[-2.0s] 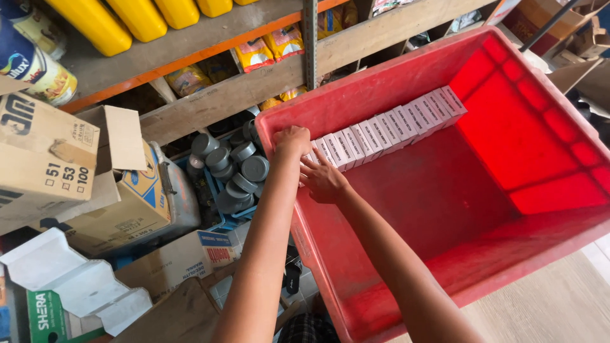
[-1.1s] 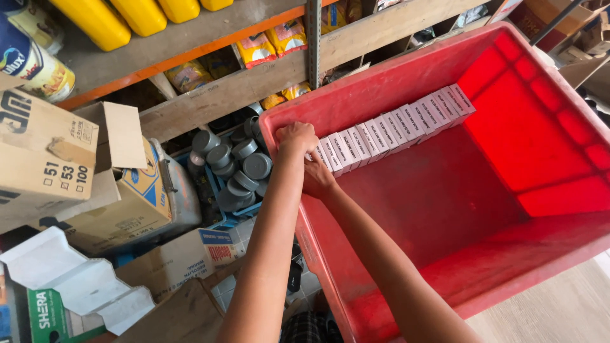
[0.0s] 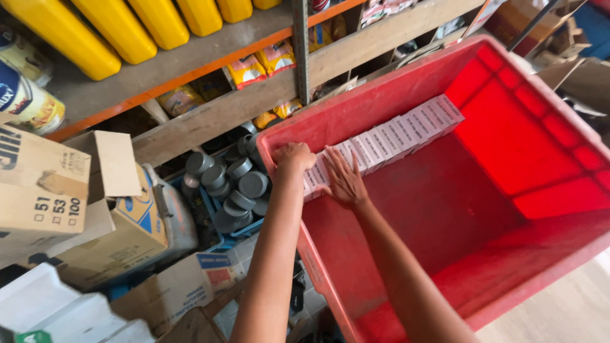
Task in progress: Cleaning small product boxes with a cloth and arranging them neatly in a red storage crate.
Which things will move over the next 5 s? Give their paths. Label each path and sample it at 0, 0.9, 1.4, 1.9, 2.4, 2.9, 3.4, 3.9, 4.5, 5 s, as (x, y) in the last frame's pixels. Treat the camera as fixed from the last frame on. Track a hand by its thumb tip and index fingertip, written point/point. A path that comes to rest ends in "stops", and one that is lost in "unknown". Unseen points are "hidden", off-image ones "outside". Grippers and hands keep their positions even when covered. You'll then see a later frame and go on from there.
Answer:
small white product box with black lettering: (307, 189) (306, 201) stops
left hand: (308, 152)/(303, 154) (317, 161)/(310, 162) (393, 176)/(396, 165) outside outside outside outside outside outside/(582, 311) outside/(541, 330)
right hand: (314, 190)/(322, 157) (393, 134)/(400, 146) (517, 162)/(514, 155) outside outside outside outside outside outside outside

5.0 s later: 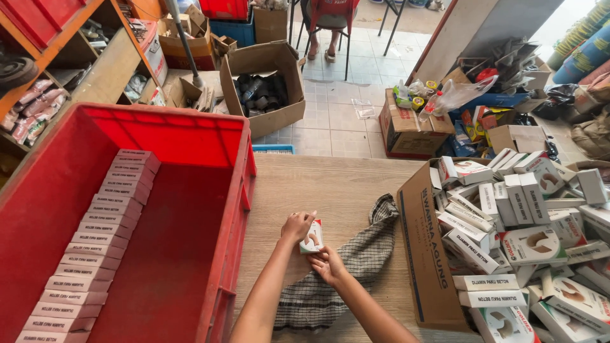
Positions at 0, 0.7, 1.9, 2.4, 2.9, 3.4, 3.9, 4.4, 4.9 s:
small white Golden product box: (312, 236) (315, 244) (315, 251) (313, 256) stops
checkered cloth: (348, 267) (367, 261) (373, 249) (373, 249) (369, 246) stops
left hand: (315, 212)/(310, 217) (313, 269)/(305, 226) (306, 275)/(307, 235) (309, 282)/(305, 240) stops
right hand: (319, 249)/(312, 248) (322, 297)/(320, 291) (309, 287)/(312, 255) (308, 273)/(316, 246) (303, 284)/(301, 253) (308, 278)/(309, 249) (313, 267)/(317, 244) (316, 292)/(313, 267) (327, 272)/(325, 257)

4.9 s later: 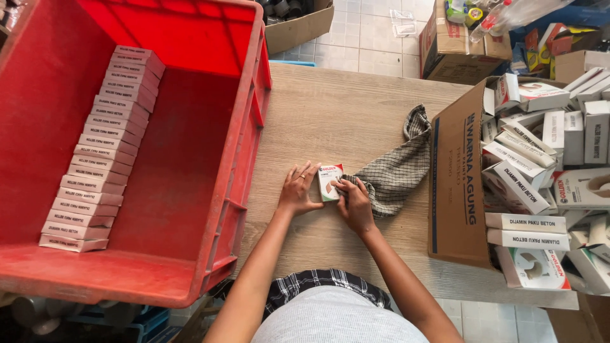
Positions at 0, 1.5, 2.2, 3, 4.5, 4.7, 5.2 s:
right hand: (342, 197)/(340, 181) (317, 199)/(319, 177) (334, 202)/(328, 191) (331, 190)/(335, 171) (314, 216)/(319, 190) (338, 208)/(342, 187) (324, 207)/(325, 180)

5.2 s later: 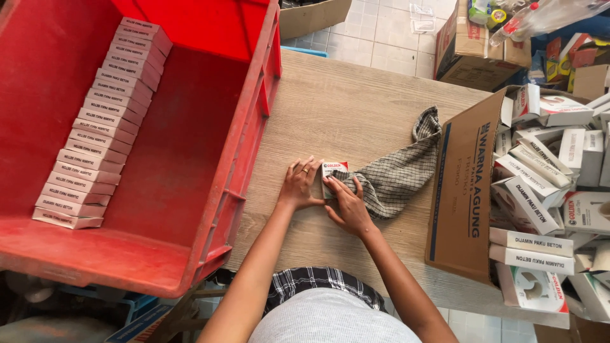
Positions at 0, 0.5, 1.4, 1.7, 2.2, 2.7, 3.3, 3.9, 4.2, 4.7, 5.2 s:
right hand: (324, 207)/(327, 179) (335, 188)/(340, 167) (313, 197)/(322, 170) (323, 181)/(336, 155) (315, 202)/(329, 175) (317, 211)/(329, 188) (335, 195)/(344, 174) (314, 206)/(331, 180) (311, 181)/(331, 156) (329, 189)/(336, 164) (336, 205)/(352, 171)

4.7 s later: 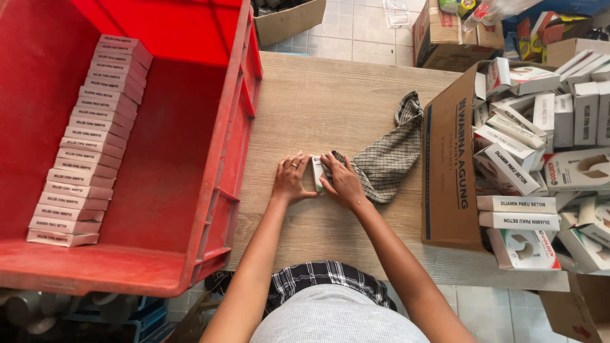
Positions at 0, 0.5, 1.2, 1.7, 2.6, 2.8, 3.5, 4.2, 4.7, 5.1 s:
small white Golden product box: (319, 172) (327, 172) (329, 177) (328, 175) (332, 182) (334, 183) (324, 176) stops
checkered cloth: (386, 157) (390, 157) (393, 157) (390, 170) (396, 176) (397, 172) (391, 162) (388, 171) (389, 178) (394, 165)
left hand: (317, 196)/(310, 156) (319, 196)/(310, 157) (316, 201)/(314, 160) (315, 199)/(313, 159) (329, 198)/(323, 170) (329, 200)/(325, 171) (333, 198)/(311, 165) (329, 194)/(314, 156) (333, 192)/(310, 158) (321, 191)/(314, 151)
right hand: (320, 179)/(324, 154) (329, 193)/(340, 158) (334, 181)/(353, 154) (329, 200)/(350, 176) (341, 206)/(354, 183) (348, 185)/(361, 165) (328, 163)/(344, 144) (331, 188)/(345, 166) (331, 203)/(344, 181) (335, 166)/(341, 146)

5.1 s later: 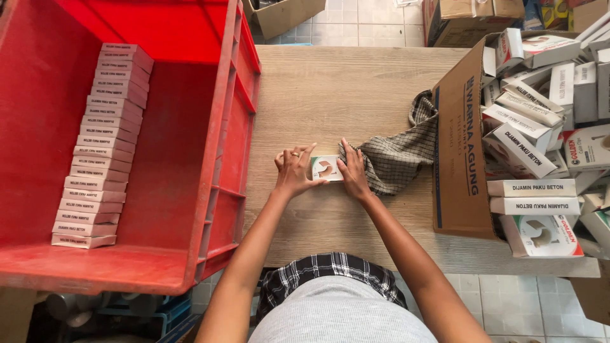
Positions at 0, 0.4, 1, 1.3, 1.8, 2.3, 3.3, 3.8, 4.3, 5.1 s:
small white Golden product box: (327, 169) (328, 167) (321, 168) (324, 171) (320, 171) (324, 172) (320, 179) stops
checkered cloth: (397, 154) (397, 163) (386, 159) (396, 157) (388, 158) (387, 159) (392, 160) (374, 165) (374, 163) (379, 160)
left hand: (324, 186)/(315, 145) (325, 181)/(319, 155) (324, 183)/(316, 156) (323, 188)/(314, 157) (322, 188)/(311, 159) (316, 190)/(311, 162) (316, 191)/(299, 162) (308, 191)/(300, 161) (306, 188)/(300, 162) (310, 194)/(300, 164)
right hand: (336, 159)/(342, 139) (355, 174)/(354, 158) (315, 197)/(322, 172) (337, 168)/(340, 155) (322, 193)/(322, 174) (327, 199)/(323, 194) (338, 186)/(338, 181) (302, 212)/(302, 189) (303, 205)/(301, 185) (311, 214)/(313, 187)

